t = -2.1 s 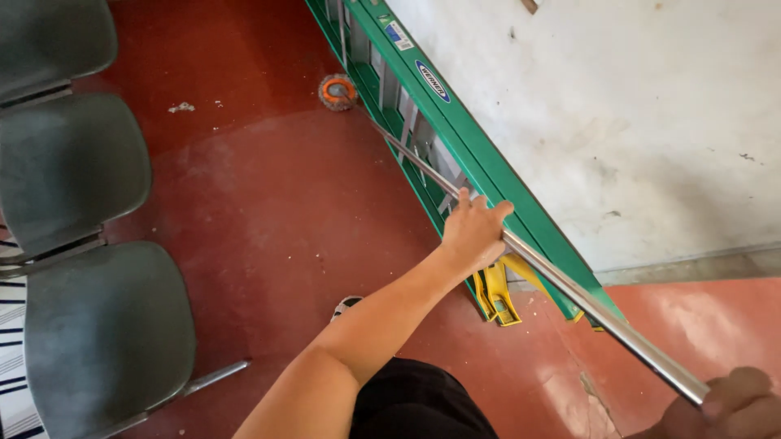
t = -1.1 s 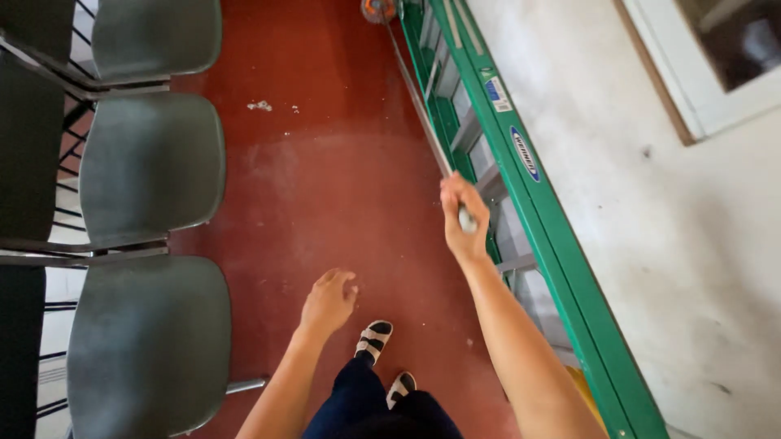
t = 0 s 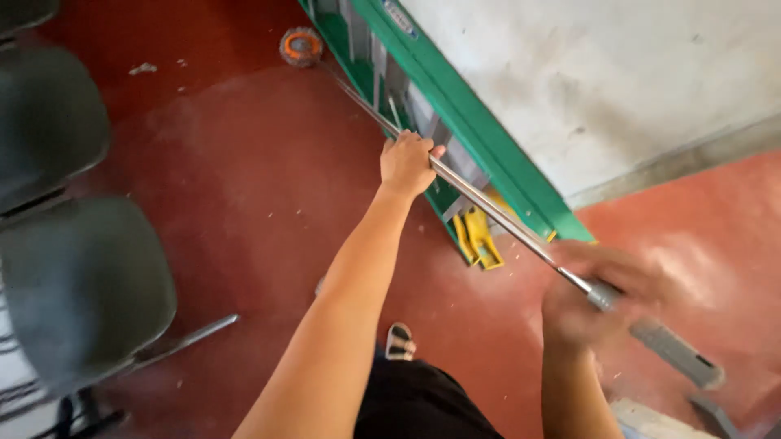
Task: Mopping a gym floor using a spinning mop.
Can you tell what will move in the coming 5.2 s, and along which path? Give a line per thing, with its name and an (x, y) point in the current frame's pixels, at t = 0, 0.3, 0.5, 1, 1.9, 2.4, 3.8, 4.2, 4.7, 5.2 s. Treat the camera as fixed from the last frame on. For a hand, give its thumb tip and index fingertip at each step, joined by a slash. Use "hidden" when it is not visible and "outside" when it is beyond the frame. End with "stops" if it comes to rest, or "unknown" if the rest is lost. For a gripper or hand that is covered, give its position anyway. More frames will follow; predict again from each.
spin mop with orange round head and steel handle: (437, 166) (408, 211) (347, 232) (260, 268) (459, 261) (300, 308) (414, 241) (383, 143) (501, 261) (579, 377)
left hand: (441, 148)/(426, 153) (408, 184)/(399, 191) (352, 201)/(347, 207) (269, 238)/(260, 239) (454, 234)/(445, 223) (300, 286)/(303, 272) (414, 244)/(407, 196) (338, 242)/(329, 224) (426, 232)/(416, 190) (548, 324)/(542, 320)
right hand: (651, 308)/(642, 294) (600, 348)/(564, 339) (552, 367)/(516, 357) (411, 338)/(391, 349) outside (512, 404)/(488, 413) (551, 431)/(522, 411) (412, 204)/(403, 202) (602, 347)/(543, 354) outside

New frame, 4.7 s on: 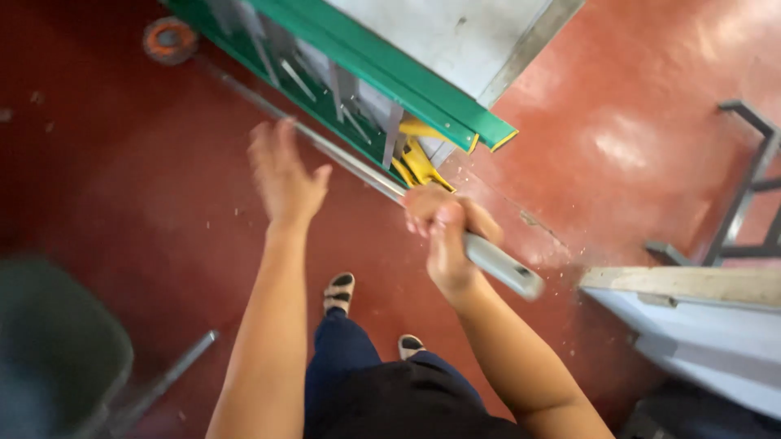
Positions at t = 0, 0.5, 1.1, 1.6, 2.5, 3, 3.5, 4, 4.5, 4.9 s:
spin mop with orange round head and steel handle: (336, 152) (494, 255) (340, 369) (411, 344) (459, 285) (503, 288) (474, 342) (506, 345) (531, 320) (405, 387)
left hand: (325, 173)/(290, 129) (469, 221)/(463, 219) (314, 297)/(310, 306) (385, 295)/(382, 290) (439, 244)/(419, 227) (487, 252)/(474, 254) (459, 307)/(447, 310) (485, 290)/(476, 295) (503, 294)/(503, 286) (383, 339)/(385, 339)
right hand: (458, 204)/(422, 238) outside outside outside outside (678, 371)/(630, 376) (696, 399)/(651, 411) outside outside outside

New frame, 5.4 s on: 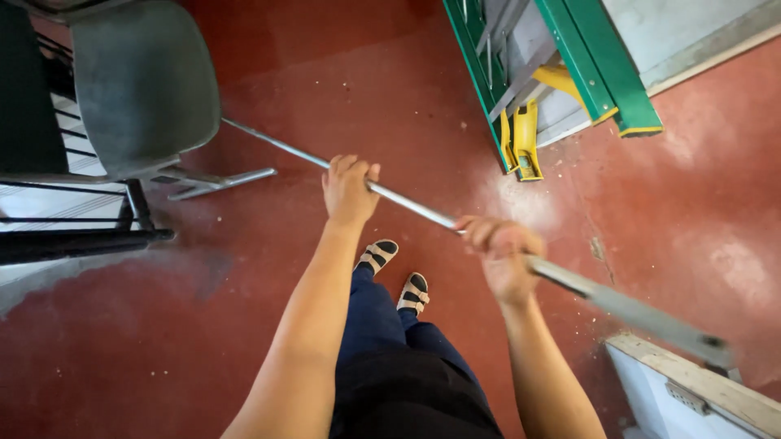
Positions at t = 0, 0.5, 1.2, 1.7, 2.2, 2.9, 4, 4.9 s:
spin mop with orange round head and steel handle: (381, 190) (503, 201) (384, 137) (412, 27) outside outside outside (566, 93)
left hand: (379, 172)/(371, 179) (486, 191)/(481, 194) (403, 126)/(389, 136) (421, 32)/(408, 47) outside (331, 11)/(319, 14) outside (592, 162)/(591, 154)
right hand: (519, 235)/(503, 261) outside/(771, 315) (647, 109)/(619, 150) outside unknown

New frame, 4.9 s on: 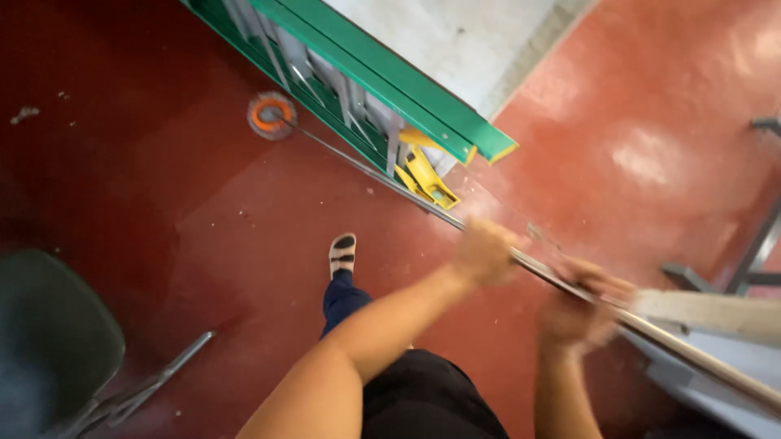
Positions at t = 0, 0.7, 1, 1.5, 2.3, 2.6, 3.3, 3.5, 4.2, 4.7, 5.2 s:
spin mop with orange round head and steel handle: (454, 222) (449, 298) (401, 294) (494, 415) outside outside outside outside outside outside outside
left hand: (514, 259)/(509, 252) (444, 286)/(438, 289) (358, 256)/(355, 225) (485, 387)/(480, 353) outside (293, 392)/(291, 375) outside outside outside outside outside
right hand: (614, 291)/(601, 284) (520, 330)/(478, 324) (424, 301)/(406, 308) outside outside outside outside outside outside outside outside

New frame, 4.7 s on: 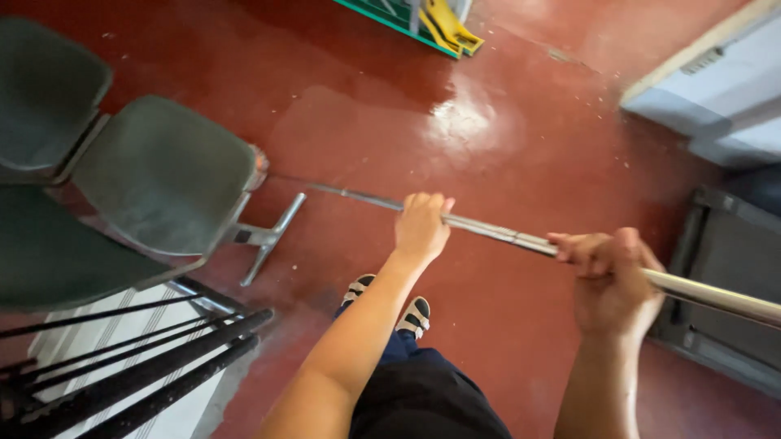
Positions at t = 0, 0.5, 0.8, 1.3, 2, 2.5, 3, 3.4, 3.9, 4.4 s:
spin mop with orange round head and steel handle: (464, 223) (508, 189) (474, 226) (537, 228) (579, 263) (616, 283) (602, 321) (648, 409) (612, 262) (566, 222)
left hand: (447, 208)/(442, 211) (499, 173)/(485, 183) (451, 224)/(447, 218) (509, 222)/(512, 221) (570, 242)/(553, 250) (571, 253)/(572, 258) (576, 316)/(584, 297) (613, 344)/(614, 337) (524, 242)/(546, 195) (508, 232)/(523, 183)
right hand: (625, 236)/(610, 271) (671, 220)/(645, 253) (640, 213)/(623, 254) (771, 287)/(730, 329) (769, 386)/outside outside (625, 361)/(612, 375) outside (632, 334)/(585, 333) (585, 255)/(557, 255)

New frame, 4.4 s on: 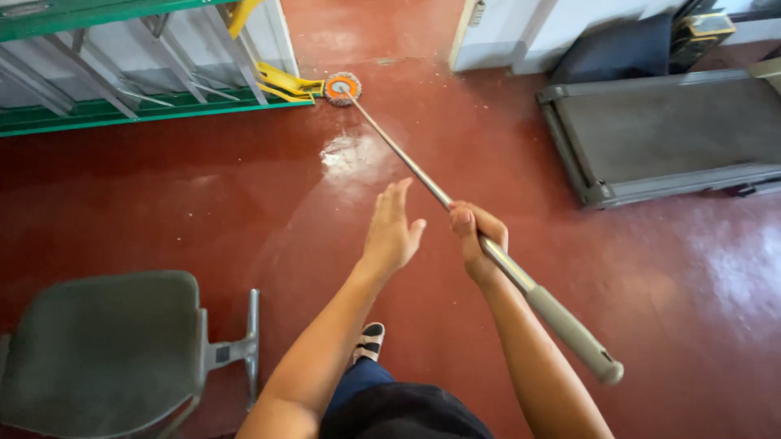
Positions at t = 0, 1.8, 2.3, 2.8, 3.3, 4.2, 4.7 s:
spin mop with orange round head and steel handle: (439, 195) (174, 254) (131, 210) (199, 214) (306, 200) (409, 185) (382, 121)
left hand: (421, 227)/(407, 184) (207, 235)/(196, 241) (176, 201)/(158, 197) (202, 205)/(189, 215) (304, 209)/(293, 198) (376, 194)/(381, 201) (392, 126)/(380, 125)
right hand: (464, 211)/(450, 222) (285, 250)/(296, 250) (195, 171)/(222, 179) (248, 159)/(257, 174) (382, 64)/(389, 73) outside (412, 39)/(403, 56)

